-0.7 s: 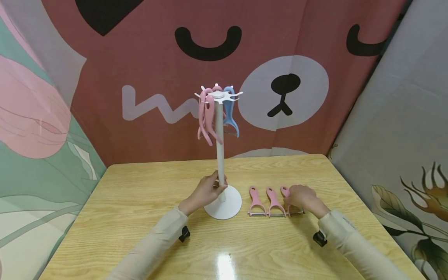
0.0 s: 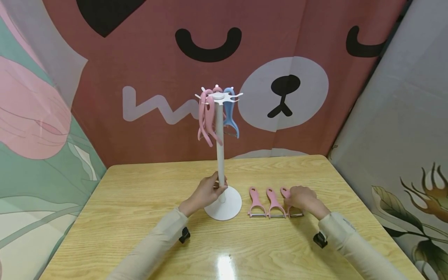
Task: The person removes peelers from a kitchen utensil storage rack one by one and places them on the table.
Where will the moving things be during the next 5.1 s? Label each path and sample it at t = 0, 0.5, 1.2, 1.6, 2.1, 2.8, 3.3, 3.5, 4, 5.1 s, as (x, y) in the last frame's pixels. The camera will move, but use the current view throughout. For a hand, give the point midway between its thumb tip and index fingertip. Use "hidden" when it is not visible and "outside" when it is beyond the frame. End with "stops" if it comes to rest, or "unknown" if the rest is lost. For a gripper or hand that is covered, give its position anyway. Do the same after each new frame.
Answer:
right hand: (291, 204) (290, 194) (288, 191) (287, 189) (284, 190) (277, 182) (271, 178) (268, 178) (263, 175) (253, 165)

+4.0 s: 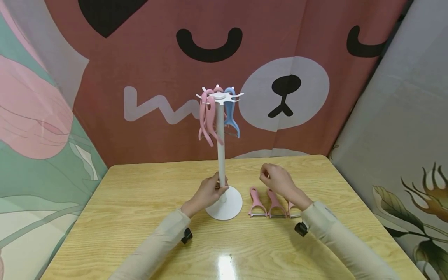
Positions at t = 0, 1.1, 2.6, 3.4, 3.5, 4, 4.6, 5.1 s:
right hand: (263, 175) (254, 165) (248, 139) (245, 126) (245, 124) (240, 113) (236, 110) (233, 111)

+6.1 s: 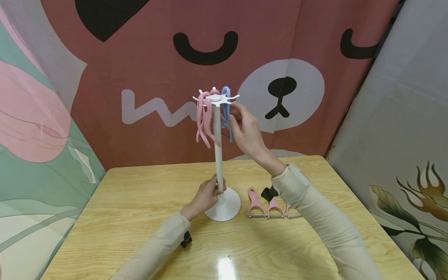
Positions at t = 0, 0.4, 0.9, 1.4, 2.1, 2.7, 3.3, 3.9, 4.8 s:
blue peeler: (227, 114) (227, 113) (228, 113) (229, 112) (235, 115) (238, 119) (240, 123) (243, 129) (247, 137)
right hand: (230, 110) (231, 109) (231, 109) (233, 109) (238, 110) (241, 114) (242, 120) (245, 126) (249, 134)

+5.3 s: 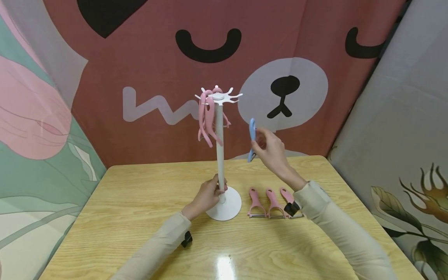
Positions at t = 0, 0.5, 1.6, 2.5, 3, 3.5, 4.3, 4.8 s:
blue peeler: (253, 140) (256, 143) (261, 149) (267, 157) (270, 163) (274, 166) (282, 174) (287, 180)
right hand: (255, 136) (258, 139) (263, 145) (269, 153) (272, 157) (275, 165) (285, 173) (290, 181)

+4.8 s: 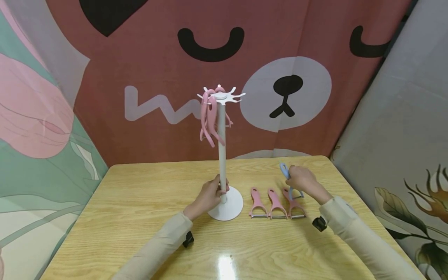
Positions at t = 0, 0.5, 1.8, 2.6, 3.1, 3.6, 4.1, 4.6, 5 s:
blue peeler: (290, 180) (293, 184) (306, 194) (308, 199) stops
right hand: (292, 181) (295, 186) (307, 192) (308, 193) (308, 195) (309, 196) (309, 195) (304, 191) (295, 190)

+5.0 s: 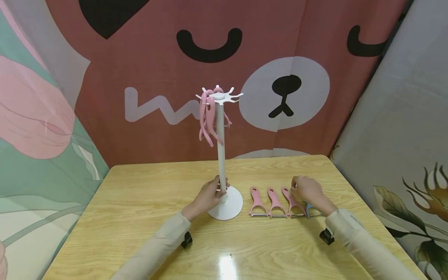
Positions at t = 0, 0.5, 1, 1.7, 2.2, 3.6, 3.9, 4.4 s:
left hand: (228, 187) (228, 186) (227, 186) (223, 189) (218, 188) (208, 180) (207, 178) (203, 172)
right hand: (295, 190) (284, 187) (275, 188) (258, 184) (246, 182) (221, 176) stops

